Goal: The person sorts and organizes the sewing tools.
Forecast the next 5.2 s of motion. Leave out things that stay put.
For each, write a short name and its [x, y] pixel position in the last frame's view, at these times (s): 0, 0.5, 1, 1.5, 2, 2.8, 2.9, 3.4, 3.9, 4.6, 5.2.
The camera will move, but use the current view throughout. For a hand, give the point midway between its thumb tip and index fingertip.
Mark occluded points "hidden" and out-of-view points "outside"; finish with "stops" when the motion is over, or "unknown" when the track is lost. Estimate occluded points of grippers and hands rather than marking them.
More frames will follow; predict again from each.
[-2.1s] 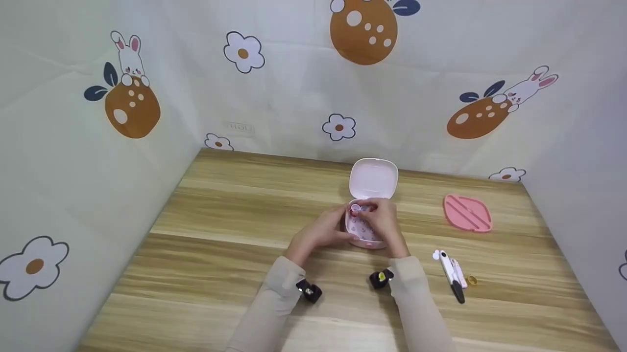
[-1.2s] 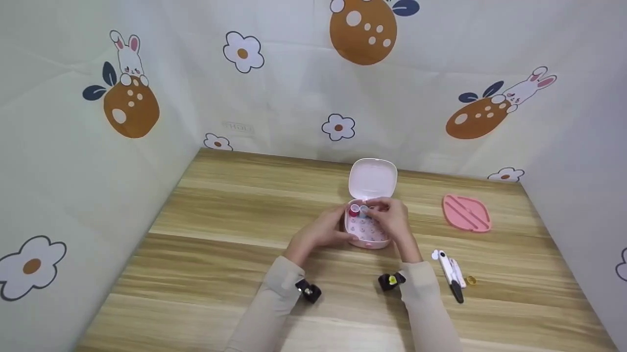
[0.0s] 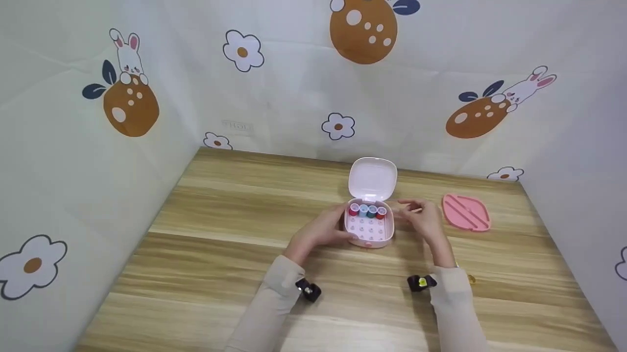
right hand: [396, 210] [417, 208] [435, 211] [450, 210] [463, 215] [472, 212] [472, 212] [468, 213] stops

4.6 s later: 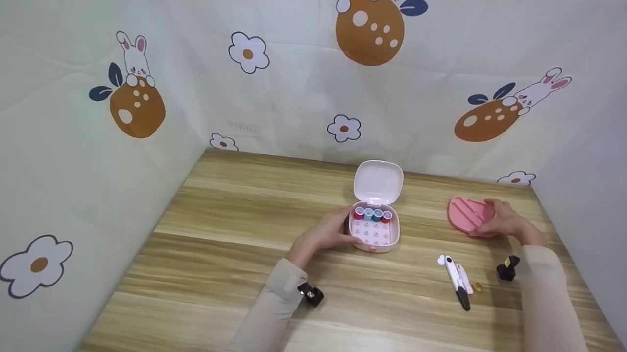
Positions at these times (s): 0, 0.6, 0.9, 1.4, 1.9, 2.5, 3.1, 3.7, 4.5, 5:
pink divided insert tray: [471, 215] [469, 216] [466, 216] [460, 218] [451, 218] [443, 220] [428, 222] [411, 223] [388, 223] [378, 222]
right hand: [476, 218] [472, 221] [469, 221] [463, 222] [453, 223] [446, 226] [431, 228] [414, 228] [392, 228] [383, 226]

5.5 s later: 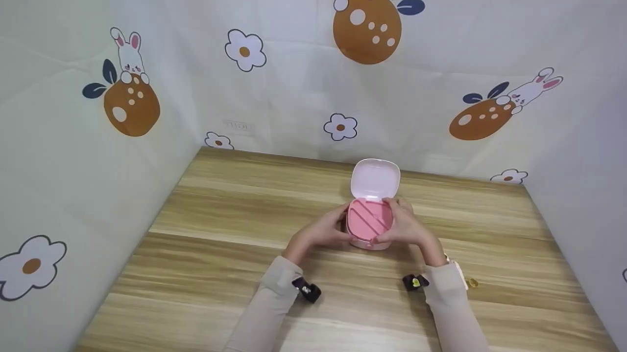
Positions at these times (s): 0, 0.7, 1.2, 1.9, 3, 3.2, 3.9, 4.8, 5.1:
right hand: [374, 223] [373, 224] [373, 224] [380, 223] [426, 229] [436, 234] [456, 256] [455, 274] [453, 276]

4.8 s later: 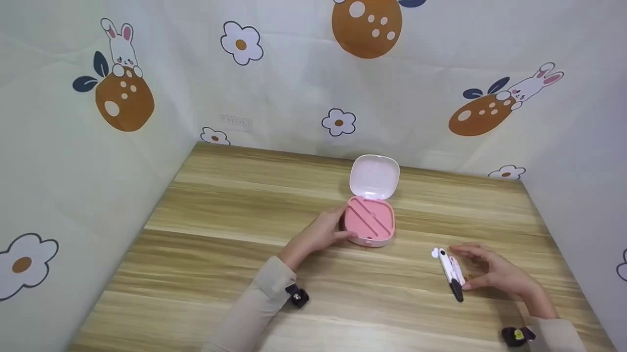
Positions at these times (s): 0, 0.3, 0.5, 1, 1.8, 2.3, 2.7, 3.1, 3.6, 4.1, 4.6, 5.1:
small pale pink needle case: [458, 271] [457, 271] [458, 270] [459, 265] [448, 244] [435, 235] [423, 230] [410, 226] [392, 221] [378, 219] [369, 219] [364, 220]
right hand: [453, 270] [451, 272] [452, 274] [455, 269] [444, 247] [430, 239] [417, 233] [404, 230] [389, 224] [375, 222] [365, 222] [361, 223]

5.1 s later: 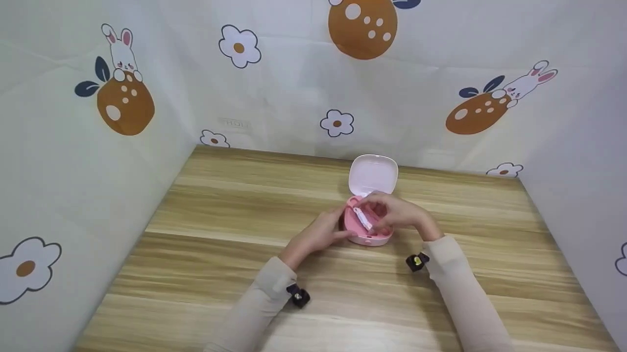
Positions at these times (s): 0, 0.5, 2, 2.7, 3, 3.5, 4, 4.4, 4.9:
right hand: [360, 223] [361, 223] [369, 223] [384, 226] [392, 226] [406, 229] [419, 232] [431, 238] [445, 247]

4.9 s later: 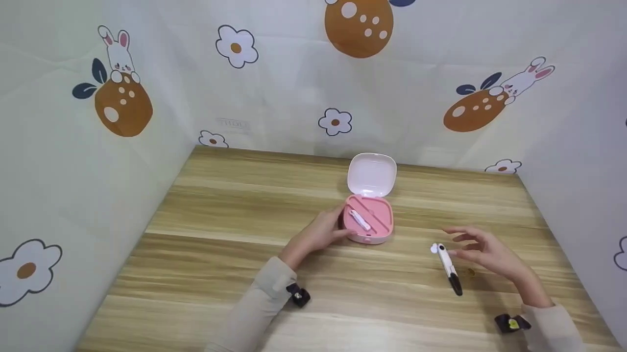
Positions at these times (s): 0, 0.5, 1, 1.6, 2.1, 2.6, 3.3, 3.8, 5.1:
gold thimble ring: [470, 273] [470, 273] [470, 273] [470, 273] [469, 272] [468, 272] [467, 265] [463, 258] [442, 239]
right hand: [444, 245] [455, 257] [463, 269] [466, 274] [466, 275] [465, 274] [465, 268] [461, 261] [437, 243]

